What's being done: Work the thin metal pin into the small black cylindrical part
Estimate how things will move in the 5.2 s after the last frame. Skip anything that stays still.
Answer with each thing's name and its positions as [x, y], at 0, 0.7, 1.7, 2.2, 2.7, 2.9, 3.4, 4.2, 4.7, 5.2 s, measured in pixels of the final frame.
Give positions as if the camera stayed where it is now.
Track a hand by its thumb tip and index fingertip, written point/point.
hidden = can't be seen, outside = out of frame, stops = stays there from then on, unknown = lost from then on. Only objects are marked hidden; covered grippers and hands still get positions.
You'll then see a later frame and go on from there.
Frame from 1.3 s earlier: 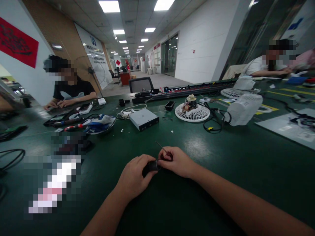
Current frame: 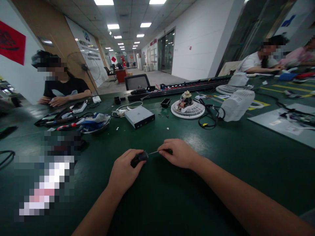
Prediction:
black cylindrical part: [140, 158] [139, 157] [140, 156] [141, 157] [136, 156] [137, 157] [138, 157] [147, 161] [140, 158] [138, 160]
thin metal pin tool with dark handle: [161, 151] [159, 152] [159, 151] [161, 150] [161, 140] [156, 143] [153, 143] [157, 149] [158, 147] [156, 153]
left hand: [143, 161]/[144, 152] [141, 160]/[144, 152] [141, 160]/[145, 153] [143, 160]/[145, 153] [140, 158]/[139, 150] [141, 159]/[140, 151] [141, 160]/[142, 151] [149, 166]/[154, 156] [142, 161]/[144, 153] [141, 161]/[145, 155]
right hand: [161, 151]/[158, 152] [160, 153]/[156, 154] [158, 152]/[156, 153] [160, 152]/[158, 154] [156, 148]/[163, 149] [153, 155]/[161, 154] [151, 156]/[159, 153] [154, 161]/[164, 158] [160, 148]/[160, 151] [158, 153]/[156, 154]

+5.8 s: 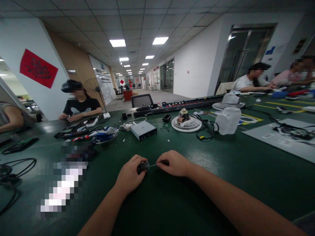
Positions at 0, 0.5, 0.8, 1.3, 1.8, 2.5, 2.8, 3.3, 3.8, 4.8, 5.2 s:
black cylindrical part: [143, 167] [144, 167] [143, 165] [143, 165] [142, 165] [144, 166] [141, 163] [144, 165] [147, 167] [148, 170] [150, 169]
thin metal pin tool with dark handle: [159, 164] [160, 165] [159, 161] [159, 161] [159, 162] [160, 163] [163, 154] [162, 149] [162, 149] [158, 156] [158, 155]
small round metal insert: hidden hidden hidden hidden hidden [159, 168] [159, 168] [154, 158] [153, 162] hidden hidden
left hand: [145, 170]/[148, 163] [145, 171]/[149, 164] [144, 170]/[148, 162] [144, 168]/[147, 162] [144, 168]/[147, 160] [146, 168]/[149, 161] [144, 165]/[144, 158] [146, 168]/[148, 159] [150, 171]/[151, 161] [152, 174]/[154, 164] [153, 174]/[153, 164]
right hand: [159, 166]/[157, 168] [160, 167]/[156, 164] [159, 164]/[157, 163] [157, 161]/[156, 164] [158, 163]/[155, 164] [160, 164]/[160, 167] [158, 165]/[166, 161] [157, 161]/[166, 159] [157, 162]/[166, 159] [156, 168]/[162, 165] [153, 171]/[162, 167]

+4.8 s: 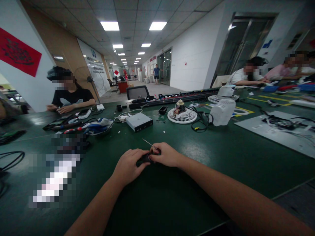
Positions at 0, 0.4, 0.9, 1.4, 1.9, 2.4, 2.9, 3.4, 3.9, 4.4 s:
black cylindrical part: [143, 159] [145, 158] [149, 151] [150, 151] [147, 157] [135, 153] [136, 154] [139, 156] [141, 158] [141, 158]
thin metal pin tool with dark handle: [153, 146] [153, 145] [155, 142] [157, 142] [153, 145] [155, 149] [155, 150] [154, 153] stops
right hand: [150, 158]/[157, 155] [148, 160]/[156, 157] [150, 153]/[159, 153] [150, 151]/[160, 152] [147, 157]/[158, 156] [154, 151]/[154, 152] [154, 153]/[152, 152] [153, 155]/[150, 154] [154, 156]/[153, 156] [154, 157]/[153, 157]

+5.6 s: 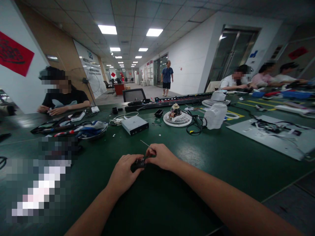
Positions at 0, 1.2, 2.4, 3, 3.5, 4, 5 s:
black cylindrical part: [138, 165] [138, 163] [136, 161] [134, 159] [134, 160] [137, 162] [132, 158]
thin metal pin tool with dark handle: [149, 147] [146, 153] [152, 157] [154, 151] [142, 154] [149, 151] [150, 146]
left hand: [141, 169]/[144, 158] [141, 166]/[143, 156] [140, 164]/[140, 156] [137, 162]/[137, 154] [137, 164]/[137, 154] [141, 166]/[139, 152] [137, 160]/[130, 145]
right hand: [146, 162]/[153, 158] [146, 161]/[152, 161] [150, 159]/[150, 159] [152, 152]/[153, 153] [144, 158]/[141, 156] [146, 158]/[145, 156] [151, 149]/[148, 148]

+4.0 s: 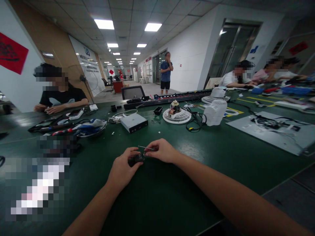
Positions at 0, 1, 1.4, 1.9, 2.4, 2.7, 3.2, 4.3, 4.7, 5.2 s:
black cylindrical part: [137, 159] [132, 156] [134, 158] [135, 159] [136, 159] [135, 159] [135, 158] [135, 158] [136, 159] [138, 160]
thin metal pin tool with dark handle: [149, 148] [149, 144] [150, 150] [151, 153] [151, 153] [151, 152] [150, 151] [155, 146] [152, 145] [153, 143]
small round metal insert: [143, 157] [143, 157] [143, 157] [143, 157] [143, 157] [143, 157] [143, 157] [143, 157] [153, 164] [145, 153]
left hand: [140, 163]/[138, 149] [137, 158]/[130, 143] [137, 161]/[134, 145] [138, 161]/[136, 146] [139, 161]/[138, 147] [139, 161]/[138, 147] [138, 161]/[138, 147] [137, 162]/[139, 147] [138, 162]/[139, 148] [141, 164]/[141, 148]
right hand: [146, 155]/[145, 153] [151, 147]/[148, 145] [150, 151]/[147, 150] [151, 154]/[147, 154] [151, 155]/[149, 156] [151, 154]/[149, 155] [150, 153]/[148, 155] [149, 150]/[153, 148] [153, 168]/[155, 156] [149, 152]/[154, 151]

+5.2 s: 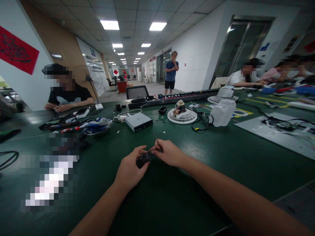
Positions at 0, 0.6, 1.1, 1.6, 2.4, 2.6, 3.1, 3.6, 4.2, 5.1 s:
black cylindrical part: [143, 159] [143, 159] [144, 157] [142, 155] [139, 155] [139, 155] [140, 156] [140, 155] [131, 151] [142, 160]
thin metal pin tool with dark handle: [158, 142] [159, 142] [154, 146] [155, 144] [155, 150] [154, 152] [155, 153] [155, 151] [149, 150] [155, 144]
left hand: [147, 163]/[147, 147] [148, 163]/[147, 149] [147, 162]/[148, 152] [144, 158]/[144, 147] [142, 159]/[142, 146] [142, 158]/[142, 146] [142, 160]/[143, 148] [142, 158]/[142, 144] [135, 150]/[132, 142] [146, 164]/[147, 148]
right hand: [154, 152]/[159, 150] [151, 154]/[160, 150] [148, 156]/[157, 156] [152, 148]/[156, 155] [153, 149]/[157, 153] [153, 151]/[157, 157] [154, 152]/[158, 158] [153, 149]/[161, 155] [149, 163]/[155, 161] [151, 157]/[162, 153]

